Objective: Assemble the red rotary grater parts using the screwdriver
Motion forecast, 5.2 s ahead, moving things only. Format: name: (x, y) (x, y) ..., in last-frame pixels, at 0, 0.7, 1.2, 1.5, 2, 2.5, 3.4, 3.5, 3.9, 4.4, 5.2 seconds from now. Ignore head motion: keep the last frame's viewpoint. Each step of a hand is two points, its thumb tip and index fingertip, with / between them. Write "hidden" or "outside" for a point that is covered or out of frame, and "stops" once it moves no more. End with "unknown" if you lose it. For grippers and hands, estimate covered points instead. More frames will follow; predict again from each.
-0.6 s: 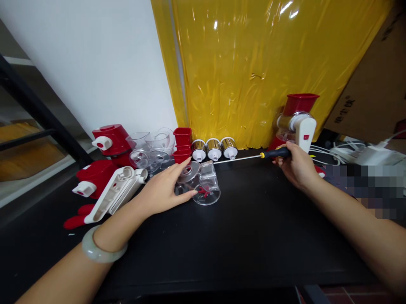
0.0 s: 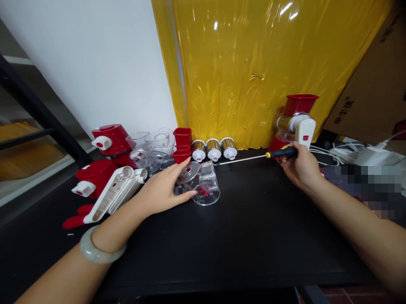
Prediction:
black and yellow screwdriver: (268, 155) (273, 159) (273, 168) (266, 171) (277, 162) (264, 162) (247, 178) (243, 178) stops
clear plastic grater housing: (205, 182) (205, 183) (205, 180) (205, 180) (205, 180) (205, 180) (205, 186) (203, 183) (181, 158) (186, 158) (196, 146)
small clear plastic cover: (187, 174) (185, 176) (187, 173) (187, 173) (187, 173) (187, 173) (173, 161) (171, 160) (165, 155) (173, 158) (173, 145)
left hand: (194, 193)/(191, 159) (194, 192)/(192, 156) (213, 212)/(217, 201) (213, 210)/(215, 204) (214, 205)/(217, 206) (234, 197)/(232, 195) (208, 194)/(218, 166) (204, 191)/(214, 162) (182, 162)/(171, 134) (192, 167)/(181, 142) (185, 158)/(158, 133)
right hand: (292, 144)/(292, 146) (299, 143)/(298, 145) (292, 146)/(291, 149) (285, 145)/(284, 153) (304, 139)/(298, 146) (287, 145)/(282, 150) (250, 179)/(247, 173) (241, 187)/(239, 182) (216, 193)/(218, 191) (185, 154)/(187, 133) (215, 127)/(204, 133)

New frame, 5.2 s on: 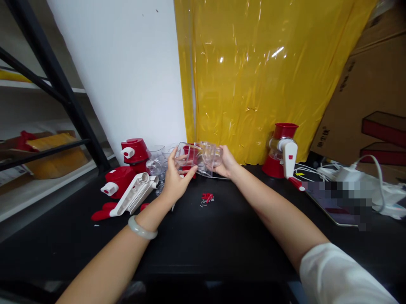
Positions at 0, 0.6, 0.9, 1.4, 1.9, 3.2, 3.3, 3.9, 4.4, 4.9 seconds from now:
clear plastic grater housing: (204, 159) (207, 163) (203, 164) (200, 166) (198, 172) (199, 175) (200, 174) (198, 171) (199, 177) (198, 175)
small clear plastic cover: (187, 157) hidden hidden hidden (181, 163) (169, 177) (169, 176) (169, 182) (159, 176) (163, 189)
left hand: (195, 167)/(177, 148) (199, 176)/(188, 154) (204, 182)/(194, 157) (205, 183)/(195, 166) (185, 161)/(189, 153) (165, 180)/(168, 177) (164, 179)/(170, 175) (173, 197)/(186, 171) (160, 185)/(169, 170) (174, 178)/(158, 184)
right hand: (219, 145)/(210, 149) (205, 151)/(210, 142) (197, 165)/(198, 149) (202, 155)/(197, 142) (199, 160)/(188, 157) (185, 178)/(181, 177) (186, 176)/(182, 177) (183, 185)/(181, 187) (189, 174)/(184, 172) (193, 170)/(192, 170)

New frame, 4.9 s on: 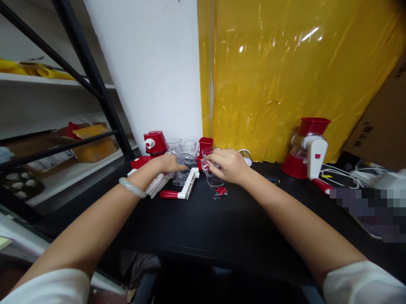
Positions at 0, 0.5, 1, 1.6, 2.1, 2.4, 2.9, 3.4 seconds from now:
clear plastic grater housing: (213, 167) (213, 168) (213, 168) (212, 167) (213, 167) (214, 165) (213, 163) (232, 154)
left hand: (189, 169)/(175, 174) (191, 171)/(179, 171) (193, 172)/(180, 171) (193, 171)/(180, 172) (191, 170)/(181, 170) (184, 163)/(177, 159) (173, 158)/(170, 152) (211, 166)/(201, 135)
right hand: (208, 162)/(207, 162) (209, 161)/(208, 163) (209, 161)/(208, 162) (210, 161)/(208, 163) (210, 161)/(208, 163) (213, 156)/(211, 150) (209, 167)/(216, 154) (233, 152)/(239, 137)

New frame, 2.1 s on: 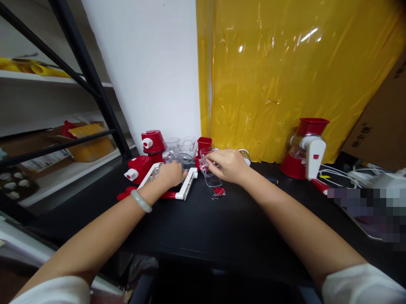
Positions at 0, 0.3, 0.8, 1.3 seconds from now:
clear plastic grater housing: (211, 167) (212, 166) (212, 163) (230, 154)
left hand: (189, 170)/(179, 171) (183, 163)/(176, 159) (170, 158)/(168, 152) (209, 167)/(199, 135)
right hand: (208, 161)/(207, 163) (211, 157)/(210, 150) (208, 167)/(215, 154) (232, 152)/(238, 137)

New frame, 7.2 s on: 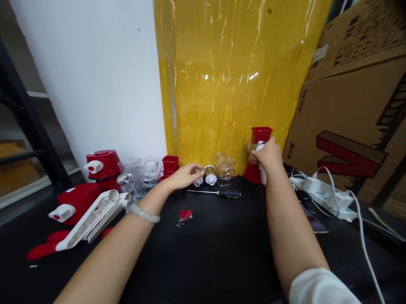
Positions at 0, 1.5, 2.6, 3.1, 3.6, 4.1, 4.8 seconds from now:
red rotary grater with white crank: (257, 160) (210, 187) (209, 192) stops
red food pusher: (261, 135) (211, 153) (205, 159) (205, 160) (206, 161) (206, 162) (205, 158)
left hand: (205, 174)/(204, 172) (203, 179)/(201, 162) (194, 190)/(200, 166) unknown
right hand: (252, 152)/(267, 142) (221, 175)/(214, 152) (224, 167)/(227, 159) (224, 168)/(228, 154) (224, 168)/(227, 154) (214, 148)/(207, 140) (205, 159)/(203, 138)

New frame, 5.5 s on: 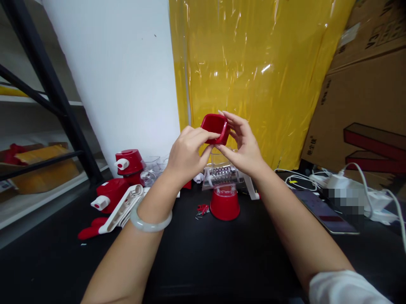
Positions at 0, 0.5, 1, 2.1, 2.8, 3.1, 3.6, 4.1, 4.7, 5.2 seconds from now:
red rotary grater with white crank: (224, 188) (224, 188) (224, 188) (224, 188) (224, 188) (224, 188) (230, 189) (231, 188) (234, 191) (238, 193)
red food pusher: (215, 129) (208, 132) (188, 154) (187, 165) (189, 167) (189, 166) (187, 165) stops
left hand: (211, 145)/(220, 139) (209, 142)/(209, 141) (184, 153)/(185, 155) (181, 170)/(182, 169) (194, 167)/(190, 166) (208, 157)/(206, 159) (223, 177)/(214, 163) (235, 185)/(231, 157) (222, 162)/(220, 147) (240, 194)/(227, 173)
right hand: (213, 147)/(222, 110) (210, 154)/(205, 122) (211, 156)/(206, 141) (210, 157)/(207, 147) (211, 157)/(206, 148) (218, 161)/(209, 146) (219, 162)/(216, 146) (221, 160)/(219, 145) (232, 165)/(234, 148) (234, 157)/(252, 150)

